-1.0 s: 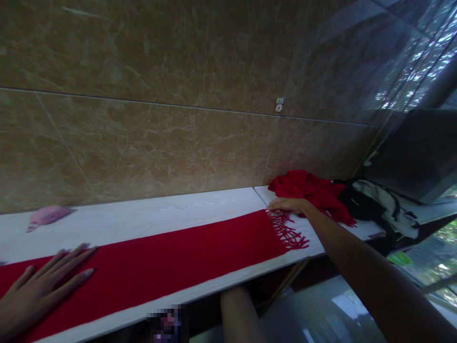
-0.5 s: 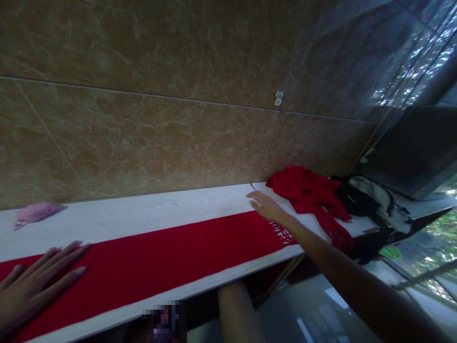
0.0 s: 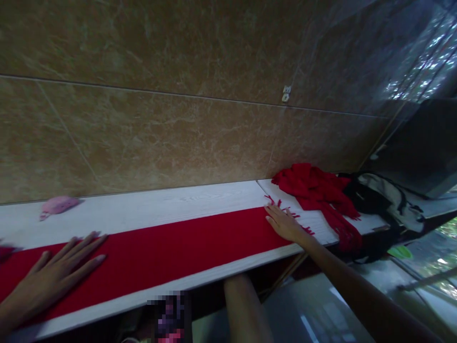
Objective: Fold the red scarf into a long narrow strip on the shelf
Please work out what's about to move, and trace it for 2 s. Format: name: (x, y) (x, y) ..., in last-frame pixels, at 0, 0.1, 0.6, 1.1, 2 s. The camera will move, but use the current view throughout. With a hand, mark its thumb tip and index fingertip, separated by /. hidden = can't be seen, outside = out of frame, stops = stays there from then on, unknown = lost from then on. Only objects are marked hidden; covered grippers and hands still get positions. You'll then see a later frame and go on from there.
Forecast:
left hand: (85, 285)/(107, 257) (85, 281)/(106, 255) (162, 241)/(163, 223) (60, 264)/(74, 247) (49, 262)/(58, 245)
right hand: (266, 217)/(262, 208) (269, 215)/(266, 206) (226, 224)/(227, 211) (260, 217)/(258, 207) (261, 212)/(261, 203)

